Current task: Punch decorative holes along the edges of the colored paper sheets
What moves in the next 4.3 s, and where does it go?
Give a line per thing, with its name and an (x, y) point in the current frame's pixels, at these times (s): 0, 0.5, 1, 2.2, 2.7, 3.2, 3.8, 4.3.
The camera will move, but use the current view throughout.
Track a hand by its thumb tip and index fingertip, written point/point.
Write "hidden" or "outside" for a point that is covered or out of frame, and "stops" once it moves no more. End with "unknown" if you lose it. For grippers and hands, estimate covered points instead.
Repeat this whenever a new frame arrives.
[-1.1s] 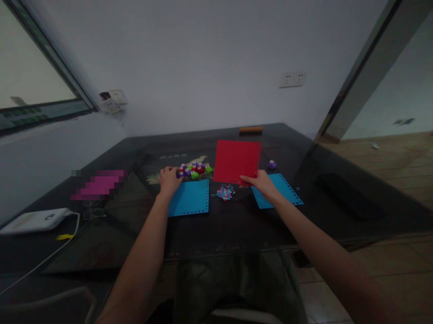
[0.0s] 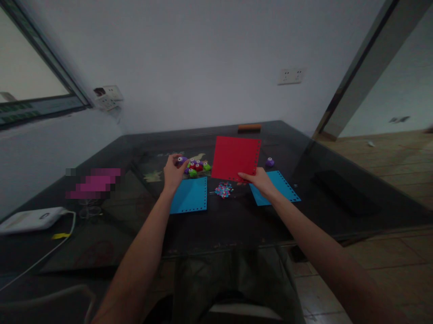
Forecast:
purple mini craft punch: (181, 161) (209, 175) (221, 178) (222, 176) (221, 173) stops
left hand: (188, 161)/(183, 157) (218, 176)/(218, 171) (224, 179)/(227, 174) (225, 179)/(225, 175) (223, 175)/(222, 173) stops

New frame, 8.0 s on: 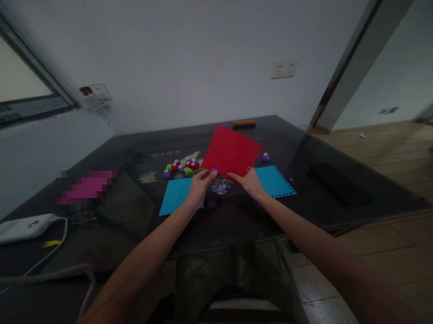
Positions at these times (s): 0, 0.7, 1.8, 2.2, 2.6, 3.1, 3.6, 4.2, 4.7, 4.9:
red paper sheet: (231, 153) (233, 154) (233, 156) (236, 153) (240, 150) (240, 150) (240, 150) (239, 149) (249, 145) (258, 141)
purple mini craft punch: (214, 171) (215, 171) (219, 174) (220, 174) (220, 175) (218, 177) (218, 180) (214, 172) stops
left hand: (217, 172)/(217, 172) (219, 172)/(219, 174) (221, 173)/(221, 173) (223, 175)/(221, 173) (221, 177)/(221, 171) (216, 175)/(222, 174) (216, 179)/(223, 180) (211, 168)/(218, 169) stops
right hand: (228, 173)/(230, 167) (230, 170)/(233, 161) (232, 170)/(234, 162) (234, 168)/(236, 162) (237, 165)/(240, 158) (237, 165)/(241, 159) (238, 165)/(240, 158) (239, 163)/(240, 158) (250, 156)/(253, 150) (262, 151)/(262, 147)

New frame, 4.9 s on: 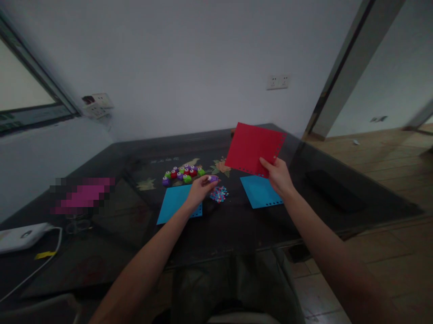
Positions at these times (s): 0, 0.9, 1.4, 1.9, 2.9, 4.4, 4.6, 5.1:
red paper sheet: (254, 149) (291, 169) (295, 167) (290, 170) (267, 184) (264, 190) stops
purple mini craft punch: (212, 179) (245, 158) (252, 162) stops
left hand: (218, 183)/(218, 179) (248, 163)/(248, 157) (253, 166)/(254, 161) (251, 163)/(249, 154) (246, 197)/(253, 190) (250, 204)/(254, 197) stops
right hand: (259, 159)/(259, 155) (301, 176)/(303, 171) (304, 174)/(305, 169) (301, 176)/(302, 171) (279, 184)/(283, 175) (282, 186)/(281, 179) stops

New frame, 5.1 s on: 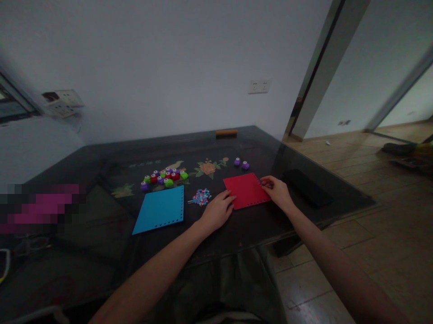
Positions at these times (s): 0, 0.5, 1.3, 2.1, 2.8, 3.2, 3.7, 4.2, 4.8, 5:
blue paper sheet: (160, 209) (160, 209) (160, 209) (160, 209) (160, 209) (160, 209) (161, 208) (160, 204) (168, 185) (174, 182)
left hand: (233, 205)/(236, 198) (232, 205)/(236, 197) (232, 204)/(236, 196) (152, 183)/(156, 181) (164, 204)/(165, 189) (164, 204)/(165, 189) (164, 204)/(164, 189) (160, 195)/(158, 181) (163, 184)/(165, 182) (170, 191)/(174, 191)
right hand: (263, 187)/(260, 182) (263, 186)/(259, 183) (264, 185)/(259, 182) (236, 168)/(233, 164) (177, 195)/(183, 185) (177, 197)/(181, 187) (179, 196)/(180, 187) (177, 190)/(182, 191) (187, 170)/(190, 172) (191, 165)/(194, 166)

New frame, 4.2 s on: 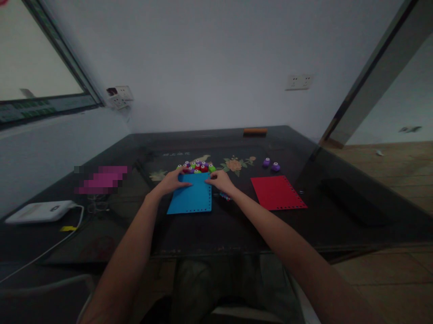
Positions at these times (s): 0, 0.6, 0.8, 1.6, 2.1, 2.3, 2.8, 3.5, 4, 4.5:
blue paper sheet: (192, 192) (202, 175) (207, 173) (211, 172) (209, 170) (208, 164) (180, 151) (182, 149) (194, 154) (210, 155)
green mini craft punch: (212, 168) (212, 168) (212, 168) (212, 168) (212, 168) (212, 168) (212, 168) (212, 168) (222, 172) (229, 178)
left hand: (191, 184)/(189, 171) (196, 174)/(196, 172) (201, 181)/(203, 182) (205, 189)/(204, 187) (204, 188)/(202, 190) (202, 180)/(200, 188) (192, 168)/(192, 170) (196, 169)/(196, 169) (204, 174)/(204, 175) (220, 174)/(221, 177)
right hand: (206, 181)/(210, 183) (218, 163)/(220, 166) (222, 159)/(224, 161) (226, 156)/(227, 161) (228, 152)/(228, 158) (233, 151)/(230, 155) (218, 165)/(218, 166) (211, 170)/(214, 166) (220, 176)/(220, 172) (225, 183)/(228, 175)

